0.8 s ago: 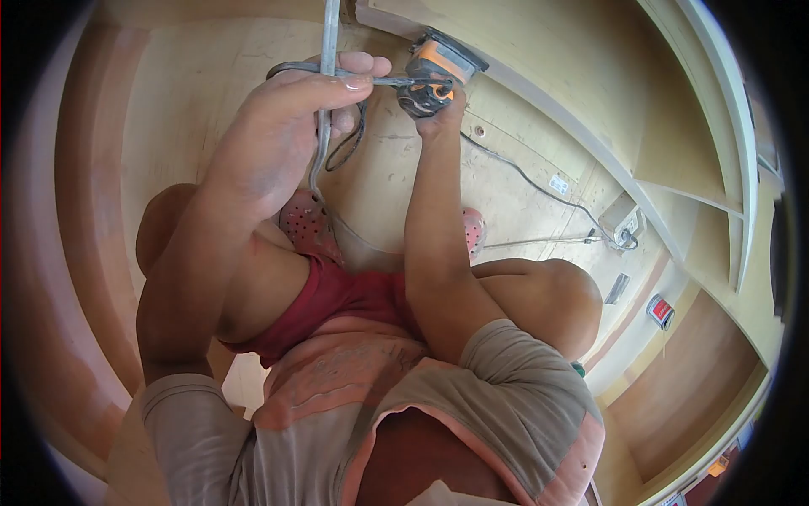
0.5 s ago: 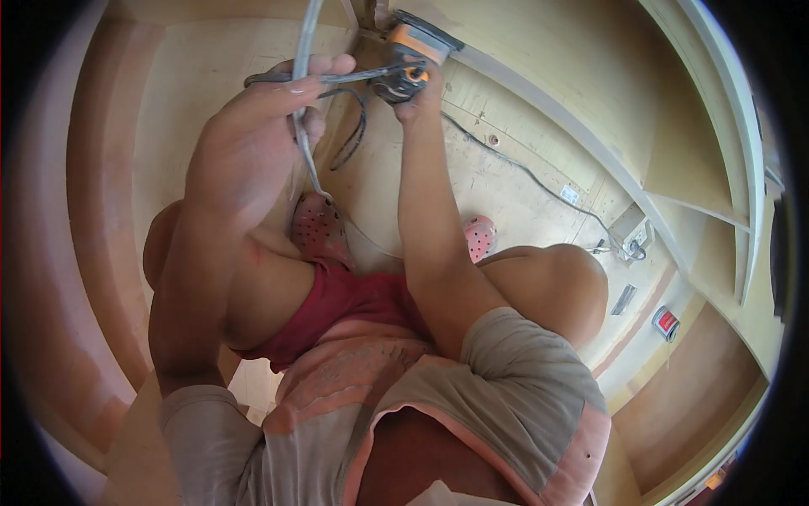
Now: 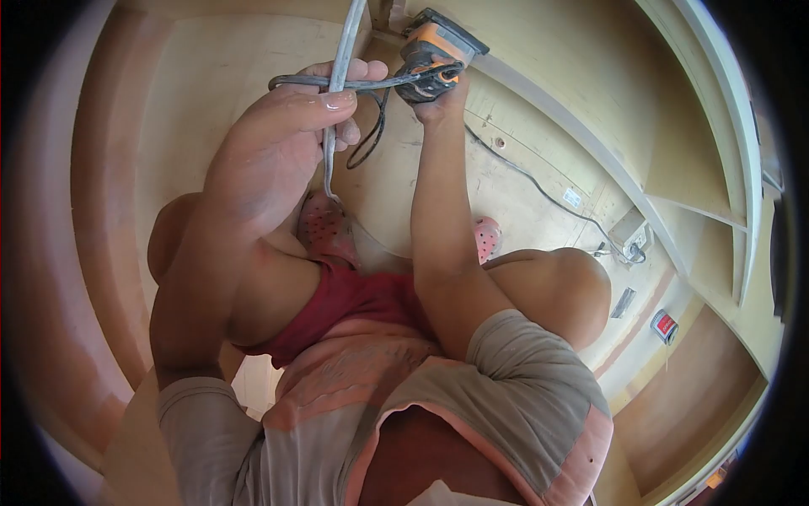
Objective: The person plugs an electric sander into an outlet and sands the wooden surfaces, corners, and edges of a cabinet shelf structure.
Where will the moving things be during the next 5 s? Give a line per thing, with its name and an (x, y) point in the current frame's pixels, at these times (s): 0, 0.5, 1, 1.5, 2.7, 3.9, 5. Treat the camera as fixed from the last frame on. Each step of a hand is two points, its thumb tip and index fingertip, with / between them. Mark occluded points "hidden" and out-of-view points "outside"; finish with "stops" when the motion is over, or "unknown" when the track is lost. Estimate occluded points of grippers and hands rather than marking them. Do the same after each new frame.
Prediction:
orange and gray electric sander: (437, 56) (436, 62) (425, 57) (457, 68) (408, 75) (414, 62) (417, 57)
light gray cable: (336, 83) (369, 95) (387, 98) (394, 89) (330, 96) (267, 91) (288, 63)
left hand: (318, 97)/(363, 81) (366, 124)/(400, 97) (409, 127)/(434, 91) (433, 113)/(452, 72) (365, 101)/(368, 101) (296, 52)/(309, 65) (304, 49)/(302, 55)
right hand: (442, 58)/(427, 54) (442, 72)/(429, 60) (435, 70)/(416, 53) (471, 82)/(452, 61) (387, 95)/(436, 82) (413, 63)/(400, 60) (402, 60)/(401, 60)

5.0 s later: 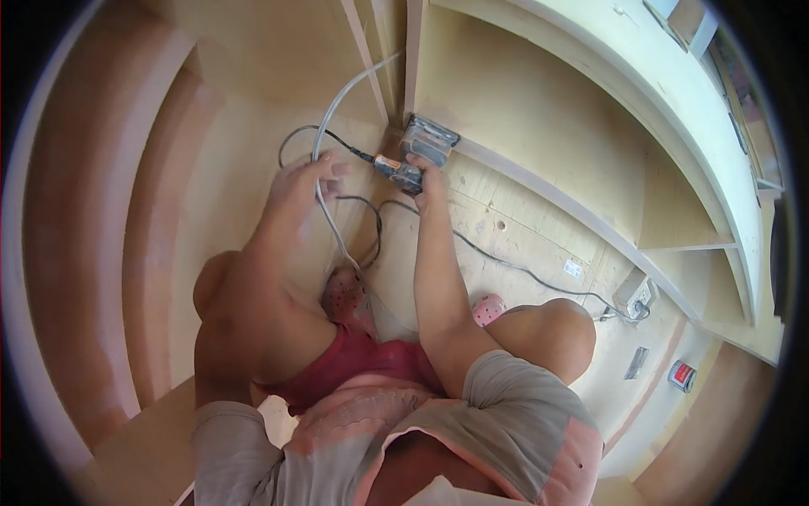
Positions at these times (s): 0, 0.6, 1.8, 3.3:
orange and gray electric sander: (422, 152) (428, 157) (488, 177) (454, 166)
light gray cable: (316, 157) (381, 184) stops
left hand: (327, 150)/(326, 152) (385, 338)/(429, 220) (447, 205)/(441, 168) (439, 183)/(432, 174)
right hand: (409, 155)/(409, 154) (419, 167)/(421, 163) (481, 183)/(475, 179) (438, 170)/(438, 167)

